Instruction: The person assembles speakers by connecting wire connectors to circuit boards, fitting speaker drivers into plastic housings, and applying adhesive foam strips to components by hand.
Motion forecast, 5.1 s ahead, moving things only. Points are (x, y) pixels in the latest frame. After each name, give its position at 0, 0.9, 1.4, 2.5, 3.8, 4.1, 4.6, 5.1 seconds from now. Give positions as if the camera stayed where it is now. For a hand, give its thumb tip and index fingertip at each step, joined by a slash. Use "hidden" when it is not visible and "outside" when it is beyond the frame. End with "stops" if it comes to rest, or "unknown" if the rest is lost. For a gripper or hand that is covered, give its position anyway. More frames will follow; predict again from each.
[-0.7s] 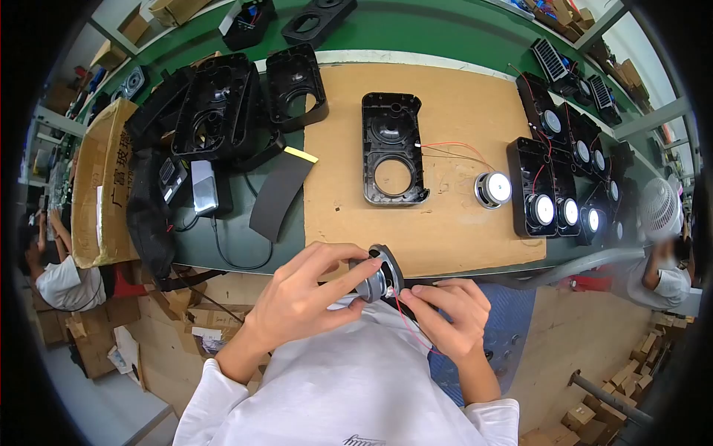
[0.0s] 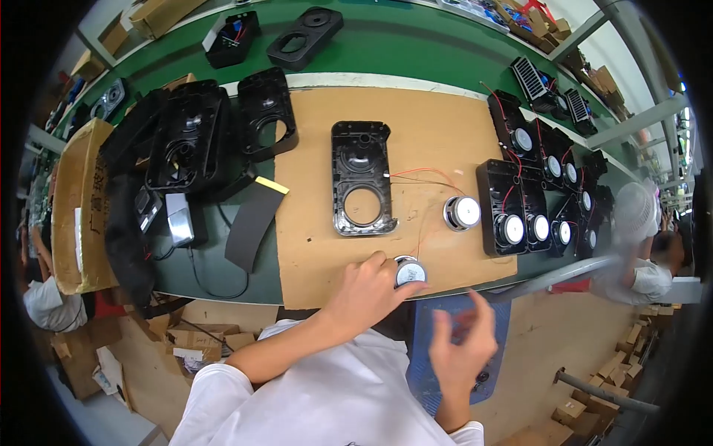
round speaker driver with wires: (409, 274) (357, 226) (357, 228) (351, 228) (378, 243) (378, 243) hidden hidden
black speaker front housing: (362, 178) (355, 193) (359, 193) (360, 196) (391, 200) stops
black rear housing with circuit board and battery: (231, 38) (231, 38) (231, 38) (231, 38) (336, 19) (312, 181) (317, 161) (324, 156)
left hand: (411, 288)/(391, 272) (330, 261)/(320, 244) (328, 263)/(321, 243) (328, 262)/(311, 236) (333, 105)/(292, 92) (325, 261)/(298, 239) (303, 228)/(288, 204) (302, 220)/(296, 192)
right hand: (436, 312)/(471, 293) (337, 242)/(365, 205) (340, 244)/(361, 208) (344, 242)/(362, 215) (424, 202)/(420, 197) (392, 232)/(391, 223) (339, 211)/(341, 203) (317, 203)/(321, 203)

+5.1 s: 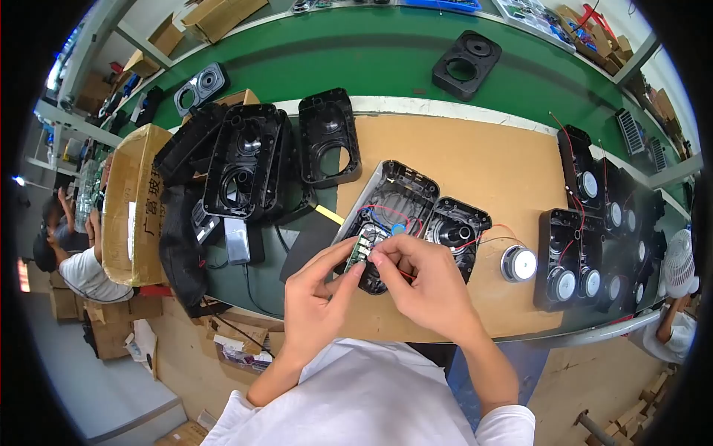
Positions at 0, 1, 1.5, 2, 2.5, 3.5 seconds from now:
round speaker driver with wires: hidden hidden (444, 276) (416, 68) (423, 52) (423, 52)
black speaker front housing: (451, 243) (451, 243) (452, 242) (418, 59) (420, 45) (420, 45)
black rear housing with circuit board and battery: (387, 223) (383, 230) (403, 179) (359, 45) stops
black speaker front housing: (466, 64) (466, 64) (466, 64) (466, 64) (506, 65) (173, 187)
black foam strip sheet with yellow backing: (311, 243) (311, 243) (311, 243) (311, 243) (311, 243) (317, 286)
left hand: (359, 270)/(355, 240) (370, 292)/(369, 257) (381, 250)/(387, 237) (364, 79)/(363, 71) (367, 255)/(358, 224) (305, 309)/(310, 281)
right hand: (376, 257)/(380, 255) (392, 278)/(401, 260) (435, 300)/(440, 292) (416, 99)/(424, 90) (488, 97)/(505, 89) (305, 286)/(310, 241)

